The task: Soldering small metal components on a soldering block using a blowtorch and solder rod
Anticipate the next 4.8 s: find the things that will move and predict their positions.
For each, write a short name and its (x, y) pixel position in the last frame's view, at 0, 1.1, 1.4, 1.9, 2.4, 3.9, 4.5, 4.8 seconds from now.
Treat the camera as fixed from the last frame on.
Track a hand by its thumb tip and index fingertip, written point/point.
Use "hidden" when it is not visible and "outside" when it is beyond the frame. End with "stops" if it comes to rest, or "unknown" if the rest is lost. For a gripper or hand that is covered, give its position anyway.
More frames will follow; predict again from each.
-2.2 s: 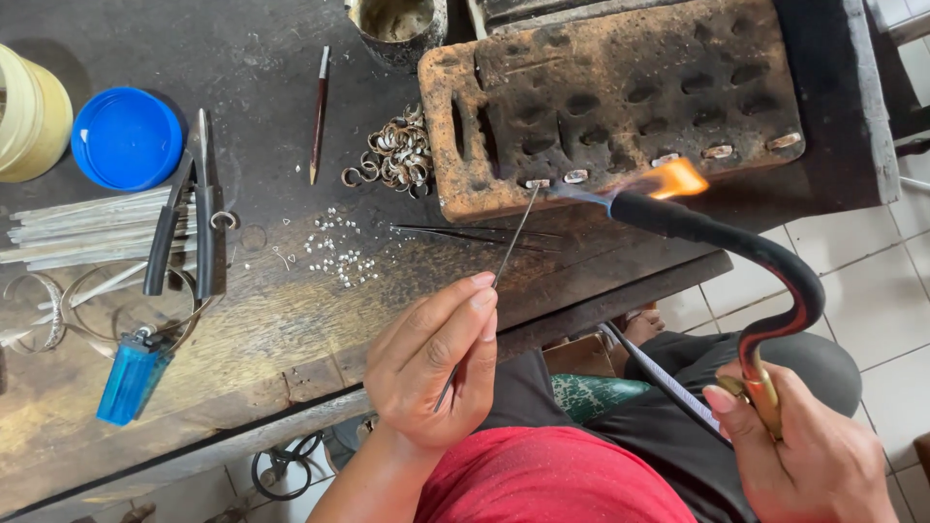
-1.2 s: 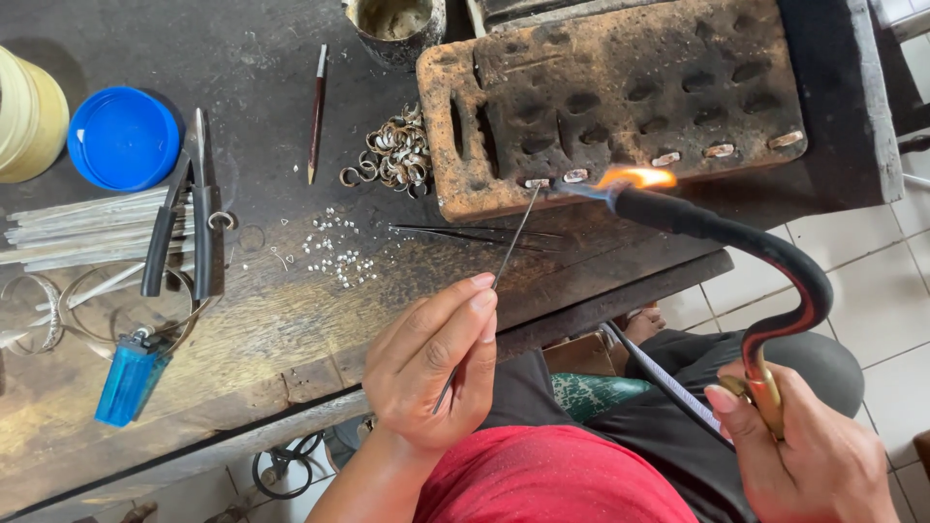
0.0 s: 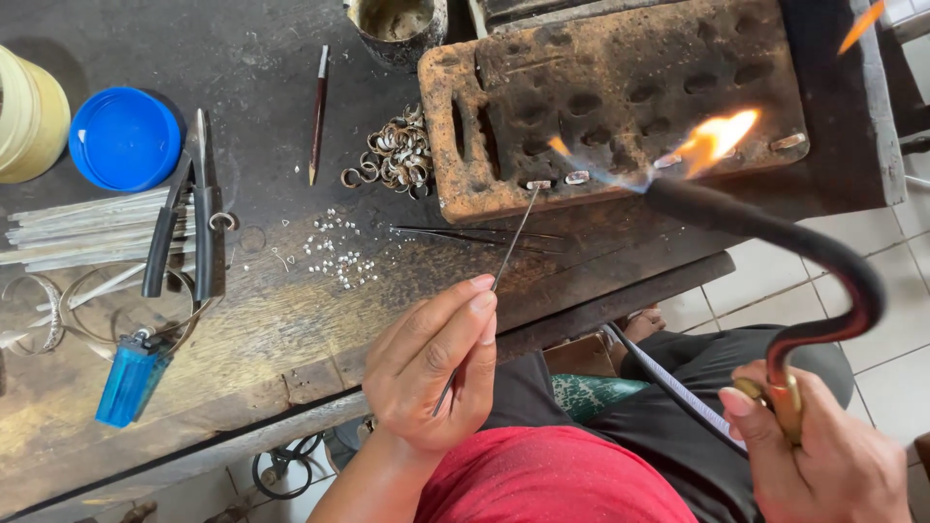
blowtorch with curved black neck and brass handle: (843, 261) (893, 258) (786, 267) (856, 266) (850, 260) (791, 262) (829, 251) (778, 235)
right hand: (738, 397)/(754, 375) (751, 392)/(752, 385) (722, 396)/(734, 384) (738, 401)/(751, 380) (737, 397)/(746, 383) (725, 396)/(732, 386) (737, 408)/(744, 391) (726, 407)/(733, 392)

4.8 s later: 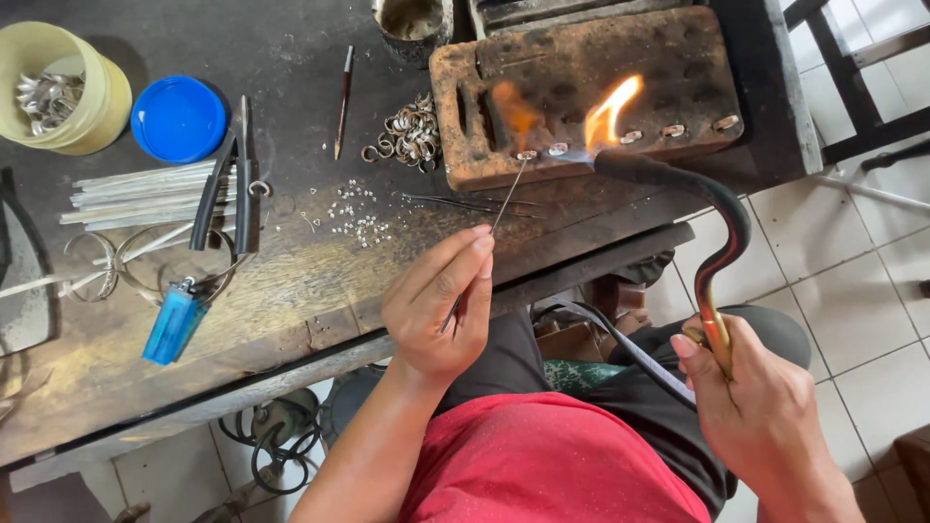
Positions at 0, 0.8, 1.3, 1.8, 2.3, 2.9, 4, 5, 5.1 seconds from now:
blowtorch with curved black neck and brass handle: (725, 200) (716, 227) (803, 215) (717, 227) (722, 230) (717, 232) (720, 234) (713, 234) (712, 234)
right hand: (688, 346)/(695, 337) (685, 351)/(691, 344) (710, 341)/(716, 333) (682, 347)/(691, 344) (684, 348)/(692, 341) stops

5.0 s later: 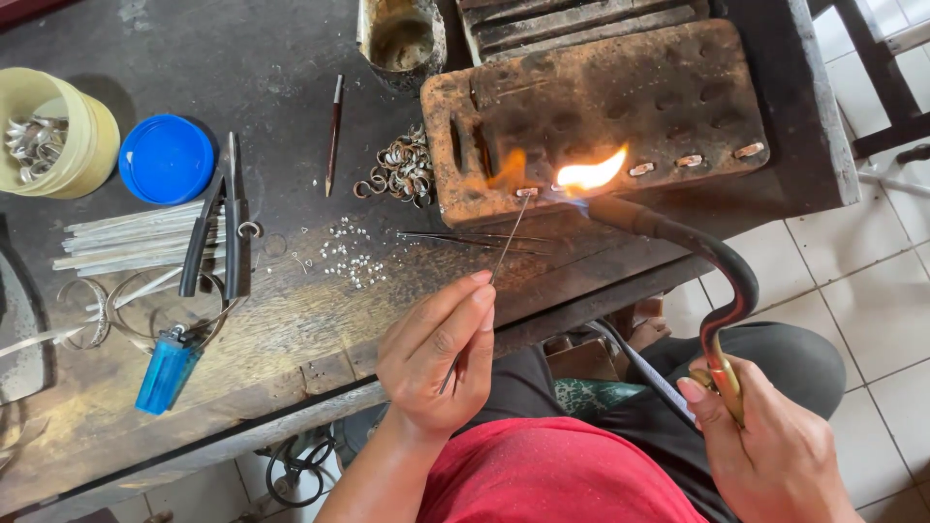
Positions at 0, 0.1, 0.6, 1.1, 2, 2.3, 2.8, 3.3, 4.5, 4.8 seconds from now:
blowtorch with curved black neck and brass handle: (732, 264) (731, 264) (735, 265) (742, 263) (845, 281) (740, 270) (740, 269) (738, 269) (745, 268) (855, 274)
right hand: (697, 390)/(706, 374) (695, 391)/(705, 376) (695, 389)/(703, 371) (697, 389)/(705, 371) (719, 384)/(721, 383) (695, 389)/(703, 372) (694, 389)/(706, 370) (694, 390)/(705, 374) (697, 389)/(708, 371) (723, 383)/(726, 383)

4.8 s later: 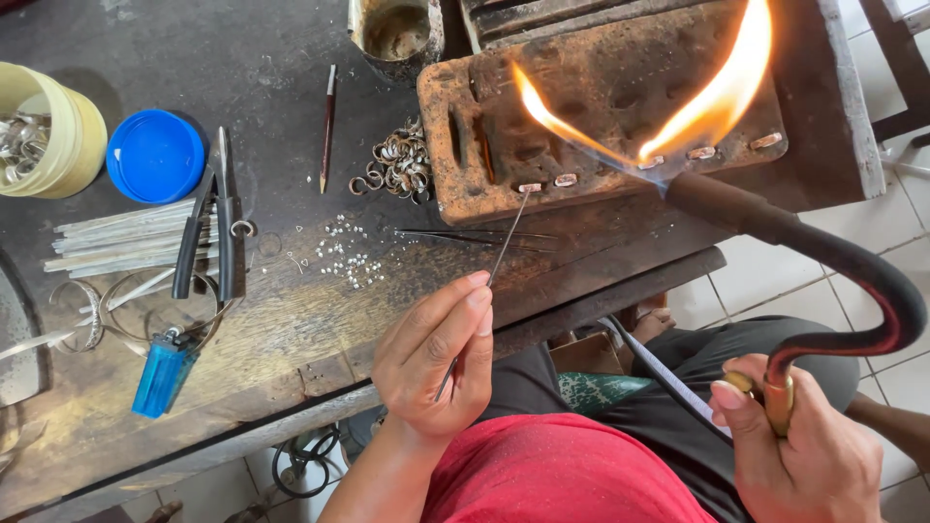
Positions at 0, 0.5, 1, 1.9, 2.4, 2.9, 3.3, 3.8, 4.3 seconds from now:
blowtorch with curved black neck and brass handle: (876, 273) (735, 264) (928, 248) (912, 208) (896, 225) (897, 234) (929, 233) outside (913, 241)
thin metal solder rod: (485, 291) (487, 291) (485, 295) (488, 299) (600, 253) (589, 260) (593, 265) (598, 261) (605, 258)
left hand: (485, 308)/(487, 298) (486, 312)/(490, 297) (481, 317)/(486, 302) (485, 316)/(486, 306) (591, 278)/(602, 255) (585, 282)/(593, 261) (591, 280)/(600, 264) (593, 280)/(603, 263) (598, 281)/(610, 267)
right hand: (733, 386)/(736, 385) (699, 388)/(709, 370) (746, 375)/(744, 382) (774, 364)/(782, 347) (829, 382)/(833, 380) (829, 381)/(832, 363) (831, 384)/(831, 376) (842, 386)/(855, 384) (826, 383)/(834, 362)

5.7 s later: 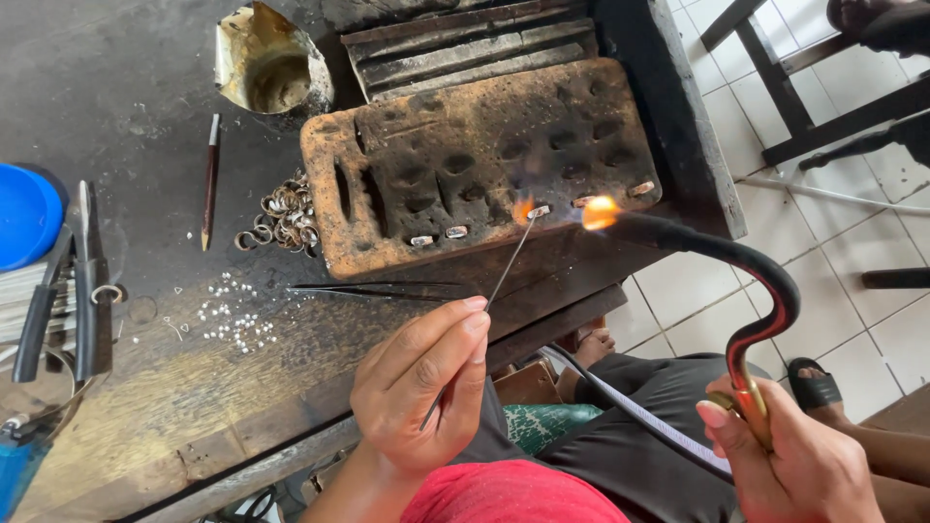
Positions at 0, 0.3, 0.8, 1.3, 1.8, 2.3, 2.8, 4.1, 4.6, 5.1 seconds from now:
blowtorch with curved black neck and brass handle: (770, 272) (814, 262) (846, 266) (794, 273) (784, 278) (764, 281) (781, 286) (780, 287) (780, 281) (785, 280)
right hand: (713, 412)/(722, 390) (726, 407)/(736, 394) (745, 416)/(754, 395) (728, 415)/(734, 398) (726, 416)/(731, 399) (721, 418)/(725, 400) (730, 420)/(733, 404) (730, 424)/(736, 404) (729, 418)/(733, 400) (729, 418)/(732, 397)

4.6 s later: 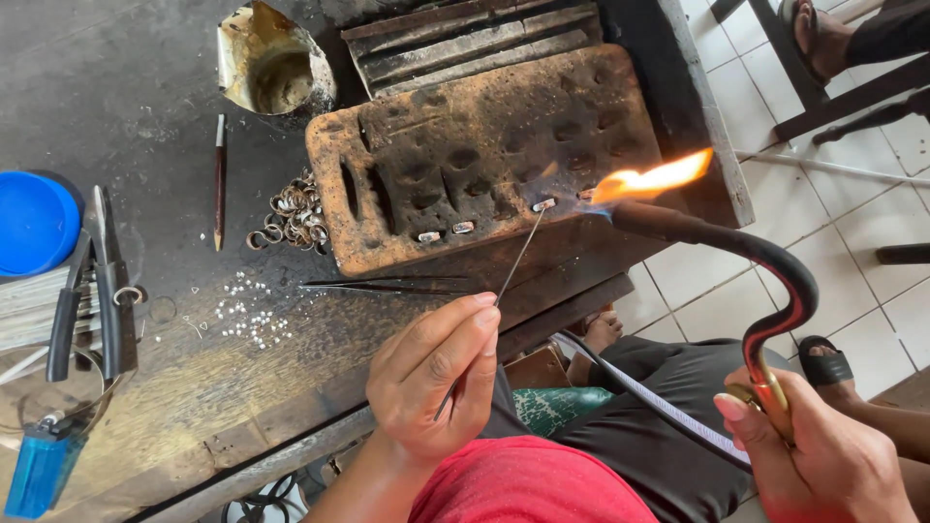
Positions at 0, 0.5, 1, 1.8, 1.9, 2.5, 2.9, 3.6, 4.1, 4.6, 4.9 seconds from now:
blowtorch with curved black neck and brass handle: (788, 267) (794, 266) (793, 267) (789, 268) (788, 267) (810, 258) (788, 263) (800, 267) (786, 266) stops

